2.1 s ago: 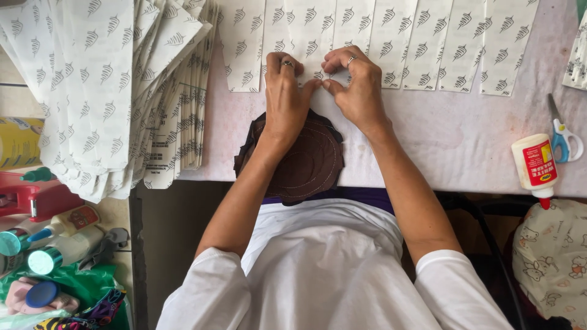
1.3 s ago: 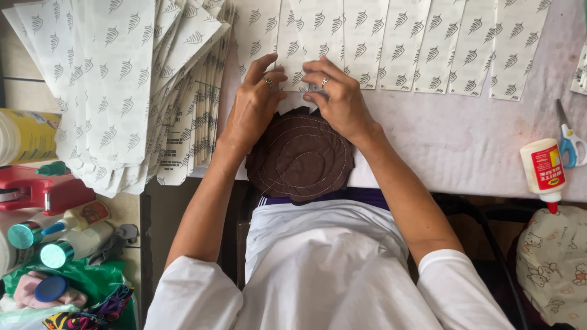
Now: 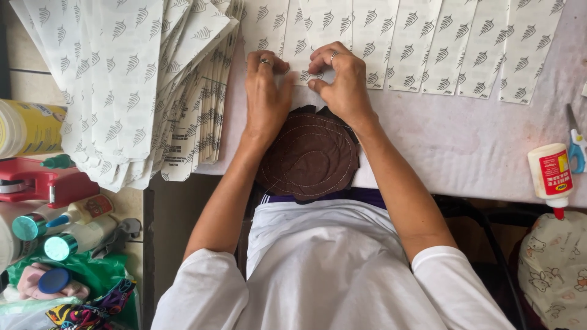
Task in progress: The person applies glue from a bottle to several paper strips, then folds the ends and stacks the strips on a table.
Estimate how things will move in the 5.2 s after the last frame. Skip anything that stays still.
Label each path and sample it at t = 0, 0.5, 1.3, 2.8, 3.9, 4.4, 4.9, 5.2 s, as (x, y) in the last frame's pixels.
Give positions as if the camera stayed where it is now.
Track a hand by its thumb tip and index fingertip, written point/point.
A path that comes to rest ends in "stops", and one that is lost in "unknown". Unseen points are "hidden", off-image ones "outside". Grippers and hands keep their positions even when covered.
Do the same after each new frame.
stack of leaf-printed paper strips: (396, 44) (396, 44) (396, 44) (396, 44) (396, 44) (396, 44) (397, 27) (390, 26)
left hand: (288, 74)/(283, 69) (275, 74)/(269, 65) (249, 85)/(245, 89) (241, 81)/(246, 74) (279, 161)/(286, 153) (296, 168)/(285, 161) (309, 42)/(302, 23) (338, 10)/outside
right hand: (307, 83)/(310, 72) (312, 78)/(308, 66) (267, 91)/(269, 80) (263, 76)/(273, 74) (348, 163)/(348, 152) (350, 172)/(350, 164) (518, 37)/(576, 13) (474, 21)/(535, 4)

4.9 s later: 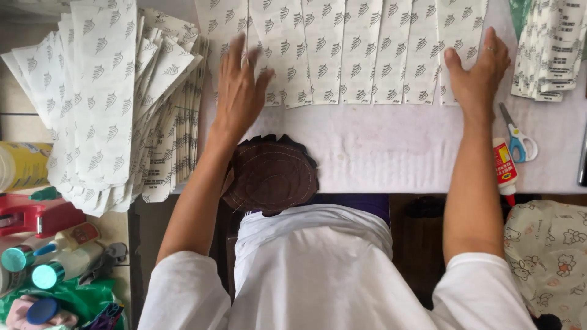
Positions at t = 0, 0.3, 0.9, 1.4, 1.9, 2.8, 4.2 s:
stack of leaf-printed paper strips: (342, 50) (340, 50) (326, 52) (358, 56) (342, 58) (353, 64) (369, 103)
left hand: (268, 69)/(259, 54) (294, 39)/(254, 14) (322, 35)/(279, 21) (336, 42)/(309, 42) (312, 48)/(326, 36) (349, 73)/(351, 66) (329, 97)/(326, 59)
right hand: (450, 50)/(492, 28) (414, 40)/(461, 23) (339, 55)/(376, 21) (363, 59)/(375, 6) (387, 73)/(395, 72) (391, 109)/(410, 101) (443, 123)/(446, 122)

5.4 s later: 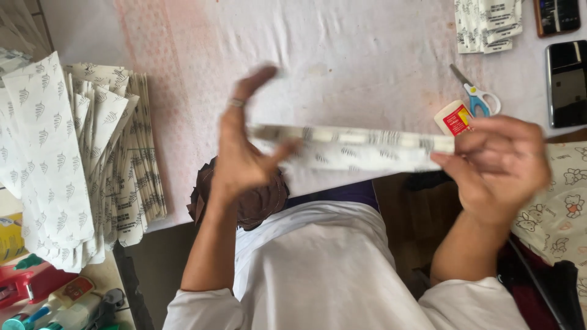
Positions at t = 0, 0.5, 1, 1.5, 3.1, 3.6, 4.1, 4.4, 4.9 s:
stack of leaf-printed paper strips: (353, 148) (350, 229) (387, 214) (377, 215) hidden hidden hidden hidden hidden
bunch of leaf-printed paper strips: hidden hidden hidden hidden (58, 142) (202, 63) (243, 68) (230, 74) (230, 74)
leaf-printed paper strip: hidden hidden hidden hidden hidden hidden (317, 42) (339, 47) (337, 49)
left hand: (291, 139)/(273, 71) (412, 238)/(396, 234) (394, 210)/(395, 203) (381, 212)/(381, 211) (100, 175)/(34, 175) (191, 108)/(186, 91) (279, 103)/(291, 94) (327, 109)/(333, 94) (344, 112)/(342, 100)
right hand: (434, 144)/(484, 118) (412, 224)/(433, 210) (404, 205)/(419, 184) (404, 205)/(413, 187) unknown

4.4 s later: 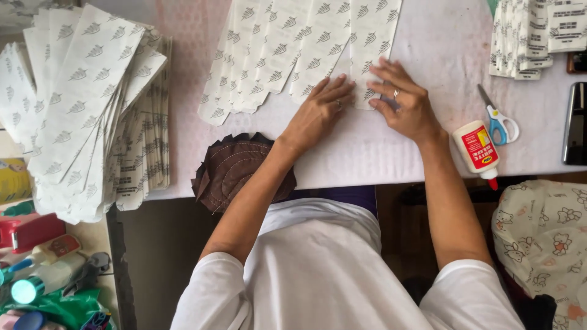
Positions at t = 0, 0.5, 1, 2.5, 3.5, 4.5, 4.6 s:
leaf-printed paper strip: (374, 48) (371, 49) (371, 52) (419, 52) (419, 52) (431, 45) (431, 44)
leaf-printed paper strip: (323, 46) (323, 46) (323, 46) (376, 49) (375, 53) (385, 43) (386, 45)
left hand: (346, 108)/(355, 94) (362, 114)/(362, 103) (363, 104)/(361, 102) (373, 111)/(375, 95) (372, 107)/(366, 105) (373, 97)/(383, 77) (368, 98)/(381, 73)
right hand: (367, 100)/(368, 84) (373, 112)/(375, 107) (371, 104)/(378, 105) (383, 105)/(384, 92) (380, 104)/(385, 105) (424, 97)/(426, 84) (424, 97)/(427, 84)

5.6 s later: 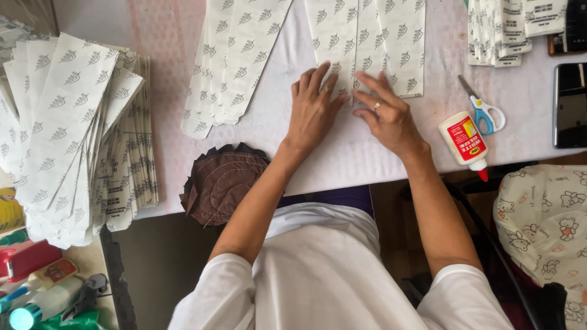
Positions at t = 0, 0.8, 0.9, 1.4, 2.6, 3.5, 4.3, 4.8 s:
bunch of leaf-printed paper strips: (233, 62) (233, 62) (233, 62) (233, 62) (233, 62) (233, 62) (219, 64) (194, 58)
leaf-printed paper strip: (332, 44) (332, 52) (333, 53) stops
left hand: (347, 94)/(335, 75) (339, 113)/(336, 108) (338, 109)/(335, 108) (335, 105)/(337, 102) (322, 90)/(318, 66) (311, 114)/(307, 113) (250, 95)/(242, 71) (206, 72)/(209, 74)
right hand: (352, 110)/(354, 91) (347, 110)/(349, 106) (347, 108)/(350, 107) (346, 103)/(351, 103) (357, 103)/(338, 97) (318, 113)/(323, 110) (319, 105)/(314, 99) (320, 106)/(315, 96)

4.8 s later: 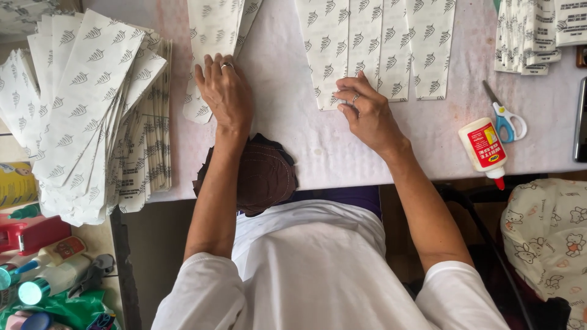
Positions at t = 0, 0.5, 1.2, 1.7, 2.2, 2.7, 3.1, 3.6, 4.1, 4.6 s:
bunch of leaf-printed paper strips: (218, 46) (211, 62) (211, 62) (211, 62) (211, 62) (211, 62) (205, 59) (193, 62) (196, 69) (196, 69)
leaf-printed paper strip: hidden (292, 44) (294, 48) (294, 54) (295, 55) (294, 58) stops
leaf-printed paper strip: hidden (256, 58) (256, 58) (256, 58) (256, 58) (255, 55) (254, 53) (238, 52) (253, 54) (255, 55)
left hand: (228, 61)/(230, 63) (292, 87)/(303, 77) (315, 87)/(308, 65) (303, 114)/(299, 105) (300, 104)/(296, 105) (261, 92)/(254, 68) (257, 76)/(233, 53) (238, 79)/(219, 61) (272, 92)/(259, 70) (280, 91)/(262, 71)
right hand: (340, 103)/(336, 93) (339, 103)/(334, 95) (340, 102)/(334, 90) (308, 112)/(311, 108) (308, 107)/(315, 107) (312, 105)/(301, 96) (313, 106)/(301, 97) (313, 106)/(299, 98) stops

